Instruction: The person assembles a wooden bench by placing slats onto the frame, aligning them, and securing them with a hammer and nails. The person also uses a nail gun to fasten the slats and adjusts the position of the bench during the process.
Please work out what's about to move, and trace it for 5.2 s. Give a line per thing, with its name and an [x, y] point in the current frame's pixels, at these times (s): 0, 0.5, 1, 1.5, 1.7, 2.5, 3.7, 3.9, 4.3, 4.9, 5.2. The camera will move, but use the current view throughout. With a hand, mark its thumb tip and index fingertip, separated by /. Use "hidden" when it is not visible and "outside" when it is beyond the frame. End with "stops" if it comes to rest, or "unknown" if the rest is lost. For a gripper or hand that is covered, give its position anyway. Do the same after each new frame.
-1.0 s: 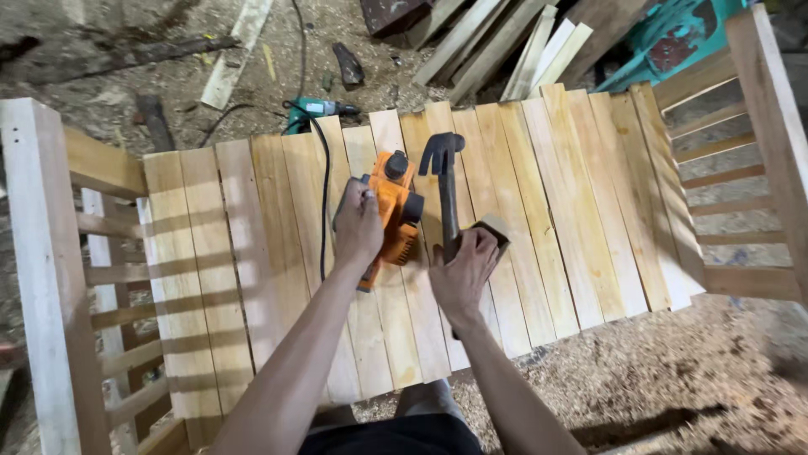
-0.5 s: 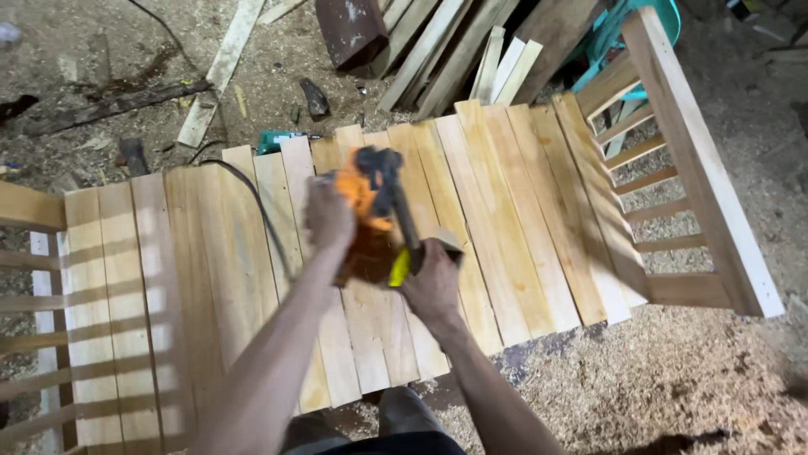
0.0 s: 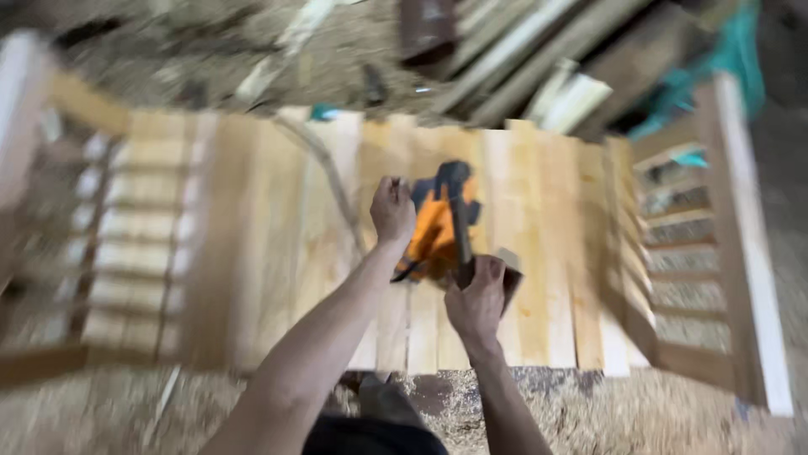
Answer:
claw hammer: [460, 225] [243, 265] [226, 277] [245, 292] [245, 292] [245, 292] [162, 332] [149, 337] [152, 339] [196, 275] [174, 169]
pale wooden slat: [124, 234] [124, 234] [124, 234] [145, 231] [166, 233] [162, 225] [133, 234] [134, 232] [131, 232] [130, 231] [128, 237]
pale wooden slat: [157, 234] [157, 234] [157, 234] [170, 235] [186, 238] [167, 237] [127, 255] [127, 255] [127, 255] [126, 254] [164, 235]
left hand: [401, 178]/[400, 181] [167, 277]/[165, 274] [134, 339]/[131, 342] [154, 333]/[148, 335] [157, 338]/[154, 340] [143, 351]/[141, 355] [123, 349]/[120, 346] [124, 346]/[123, 344] [125, 349]/[124, 346] [134, 344]/[119, 356] [124, 352]/[135, 353]
right hand: [447, 274]/[467, 265] [290, 289]/[306, 270] [273, 282]/[278, 264] [178, 211]/[179, 188] [171, 176]/[174, 136] [153, 171]/[143, 113] [184, 335]/[202, 336] [176, 345]/[194, 341] [177, 347]/[193, 342] [205, 286]/[220, 285] [176, 172]/[179, 168]

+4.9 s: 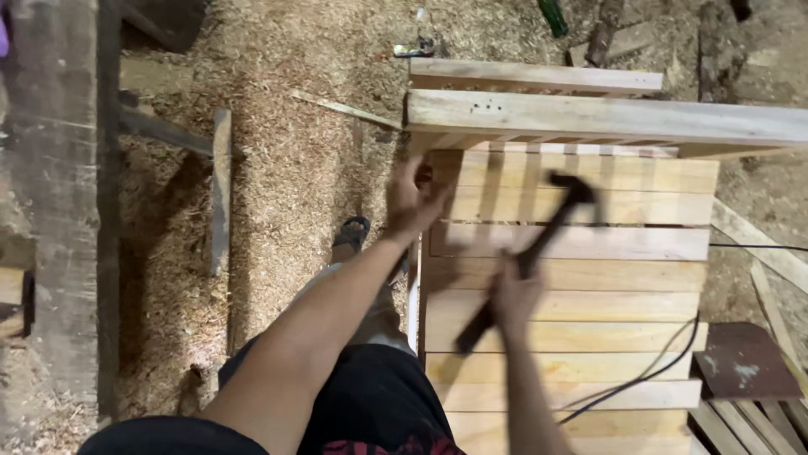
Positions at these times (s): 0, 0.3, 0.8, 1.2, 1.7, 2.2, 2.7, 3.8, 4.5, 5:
claw hammer: [530, 257] [653, 221] [638, 227] [609, 246] [577, 262] [577, 262] [613, 257] [523, 251] [492, 241] [539, 266]
pale wooden slat: [578, 172] [572, 171] [574, 171] [577, 170] [579, 169] [583, 176] [590, 179] [593, 179] [592, 177] [608, 179]
pale wooden slat: [574, 207] [569, 204] [572, 204] [574, 205] [574, 205] [575, 213] [585, 218] [593, 217] [590, 215] [605, 223]
left hand: [447, 179]/[431, 155] [446, 182]/[430, 167] [444, 173]/[428, 154] [450, 176]/[431, 160] [458, 178]/[439, 163] [447, 191]/[441, 167] [456, 184]/[438, 158] [444, 178]/[444, 164] [432, 170]/[428, 160] [482, 187]/[474, 158]
right hand: [506, 247]/[506, 262] [633, 198]/[640, 206] [632, 200]/[641, 211] [600, 218]/[604, 229] [623, 232]/[600, 199] [509, 221]/[415, 174] [572, 251]/[603, 258] [502, 274]/[529, 248] [480, 254]/[493, 224] [516, 284]/[529, 287]

